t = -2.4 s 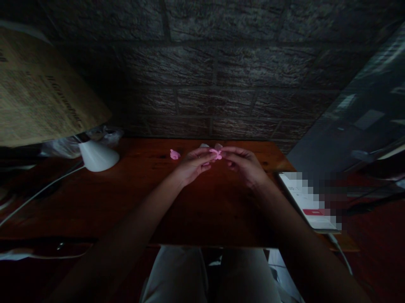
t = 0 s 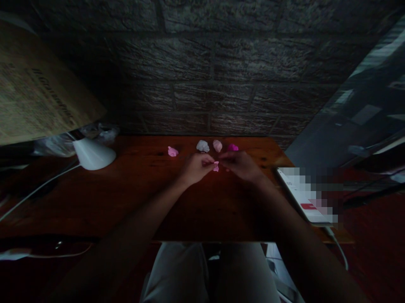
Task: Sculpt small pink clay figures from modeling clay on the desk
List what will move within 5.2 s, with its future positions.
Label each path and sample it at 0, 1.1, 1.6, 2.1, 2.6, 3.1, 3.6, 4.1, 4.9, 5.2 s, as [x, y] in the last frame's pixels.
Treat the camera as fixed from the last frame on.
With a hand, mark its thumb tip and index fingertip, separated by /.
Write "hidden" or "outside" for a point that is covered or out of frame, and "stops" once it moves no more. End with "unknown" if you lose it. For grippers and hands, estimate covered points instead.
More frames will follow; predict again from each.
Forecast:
small pink clay figure: [216, 166] [216, 148] [215, 154] [215, 154] stops
left hand: [219, 166]/[218, 167] [216, 152]/[213, 148] [216, 152]/[215, 152] [218, 155]/[216, 152] [218, 157]/[216, 152] [216, 154]/[213, 149] [218, 154]/[215, 150] [216, 150]/[217, 144] [215, 151]/[215, 148] [215, 150]/[215, 147]
right hand: [219, 164]/[217, 164] [220, 150]/[217, 153] [216, 156]/[213, 159] [217, 153]/[215, 158] [216, 154]/[214, 158] [217, 155]/[215, 151] stops

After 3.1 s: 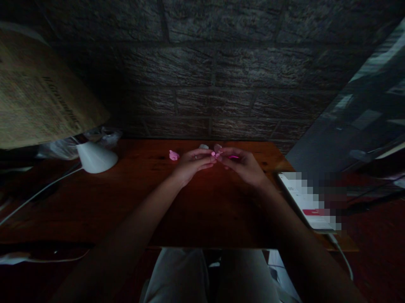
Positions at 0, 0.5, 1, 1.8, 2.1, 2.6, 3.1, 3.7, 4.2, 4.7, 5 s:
small pink clay figure: [215, 155] [216, 156] [217, 154] [217, 154] [217, 155] [217, 155] [217, 156] [216, 157] [219, 172] stops
left hand: [217, 159]/[214, 153] [219, 158]/[216, 154] [217, 154]/[218, 148] [216, 155]/[216, 152] [216, 154]/[216, 151] [216, 155]/[216, 153] [217, 157]/[215, 148] [214, 159]/[214, 160] [216, 170]/[218, 175] stops
right hand: [218, 159]/[216, 155] [215, 161]/[214, 159] [217, 159]/[215, 157] [217, 159]/[216, 158] [217, 159]/[216, 158] [217, 159]/[216, 158] [218, 159]/[217, 158] [215, 162]/[219, 171] [221, 161]/[221, 162] [218, 171]/[215, 165] [219, 169]/[216, 165]

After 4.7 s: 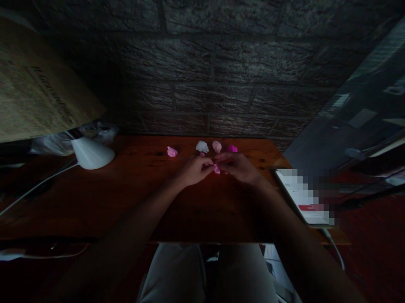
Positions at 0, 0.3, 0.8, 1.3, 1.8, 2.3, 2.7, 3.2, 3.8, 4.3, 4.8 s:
small pink clay figure: [216, 168] [216, 168] [217, 164] [218, 166] [224, 160] [229, 155] [227, 157] [226, 152] [221, 149] [219, 150] [217, 147]
left hand: [215, 168]/[217, 173] [215, 165]/[216, 170] [215, 165]/[217, 165] [215, 166]/[217, 168] [205, 150]/[207, 153] [206, 150]/[208, 150] [195, 140]/[194, 139] [220, 154]/[220, 150] [221, 155]/[220, 146] [220, 155]/[216, 147] [216, 149]/[213, 146]
right hand: [216, 167]/[213, 161] [217, 165]/[214, 161] [217, 163]/[218, 159] [218, 164]/[217, 162] [221, 156]/[220, 151] [225, 150]/[224, 146] [223, 152]/[223, 148] [223, 148]/[224, 142] stops

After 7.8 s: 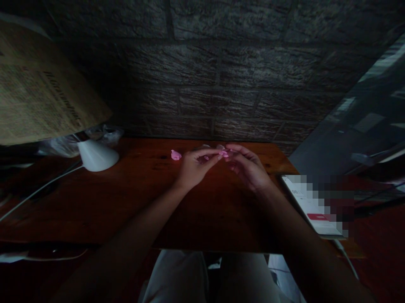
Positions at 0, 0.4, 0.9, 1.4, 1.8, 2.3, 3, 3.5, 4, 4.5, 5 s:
left hand: [223, 156]/[224, 152] [222, 154]/[222, 150] [222, 153]/[221, 158] [223, 155]/[221, 159] [223, 154]/[221, 159] stops
right hand: [228, 154]/[228, 148] [230, 152]/[230, 146] [226, 155]/[224, 150] [225, 157]/[223, 152] stops

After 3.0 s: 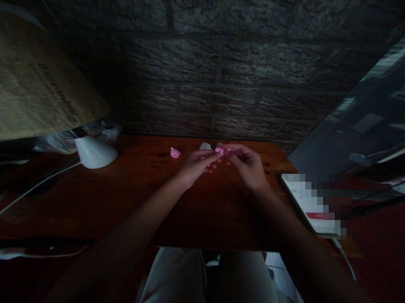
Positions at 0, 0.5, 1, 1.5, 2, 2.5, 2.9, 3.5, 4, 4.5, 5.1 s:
small pink clay figure: [220, 151] [221, 150] [220, 152] [220, 152] [219, 151] [218, 151] [219, 151] [220, 150] [224, 150] [223, 169] [224, 168]
pink clay lump: [175, 152] [175, 152] [175, 152] [175, 152] [175, 152] [175, 152] [175, 152] [175, 152] [175, 152] [176, 152] [217, 158]
left hand: [224, 154]/[223, 156] [222, 151]/[221, 155] [221, 151]/[220, 155] [224, 153]/[223, 155] [222, 151]/[221, 155] [221, 153]/[218, 150] [221, 153]/[218, 149] [222, 156]/[220, 149] [216, 152]/[213, 144] [180, 157]/[180, 153] [223, 166]/[222, 154]
right hand: [225, 153]/[221, 150] [225, 152]/[223, 148] [225, 153]/[221, 150] [225, 153]/[220, 149] [224, 153]/[220, 149] [223, 154]/[219, 150] [223, 154]/[219, 150] [224, 154]/[220, 150] [227, 152]/[225, 149] [223, 166]/[223, 162] [221, 157]/[217, 154]

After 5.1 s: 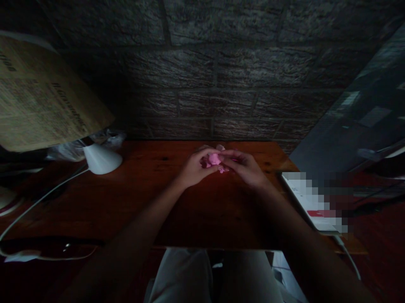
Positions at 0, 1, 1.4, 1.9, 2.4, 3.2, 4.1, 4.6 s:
pink clay lump: [214, 159] [217, 155] [210, 152] [211, 154] [212, 152] [209, 158] [178, 153] [181, 156]
tiny pink clay piece: hidden hidden hidden hidden hidden hidden [234, 140] [213, 153]
left hand: [222, 167]/[221, 155] [217, 164]/[215, 143] [212, 158]/[211, 148] [212, 159]/[214, 149] [213, 153]/[214, 146] [211, 152]/[211, 150] [183, 153]/[181, 153] [212, 153]/[216, 149]
right hand: [219, 158]/[216, 155] [217, 155]/[212, 149] [210, 153]/[206, 152] [214, 155]/[209, 155] [218, 151]/[216, 150] [211, 157]/[207, 161] [235, 133]/[231, 142] [207, 154]/[205, 161]

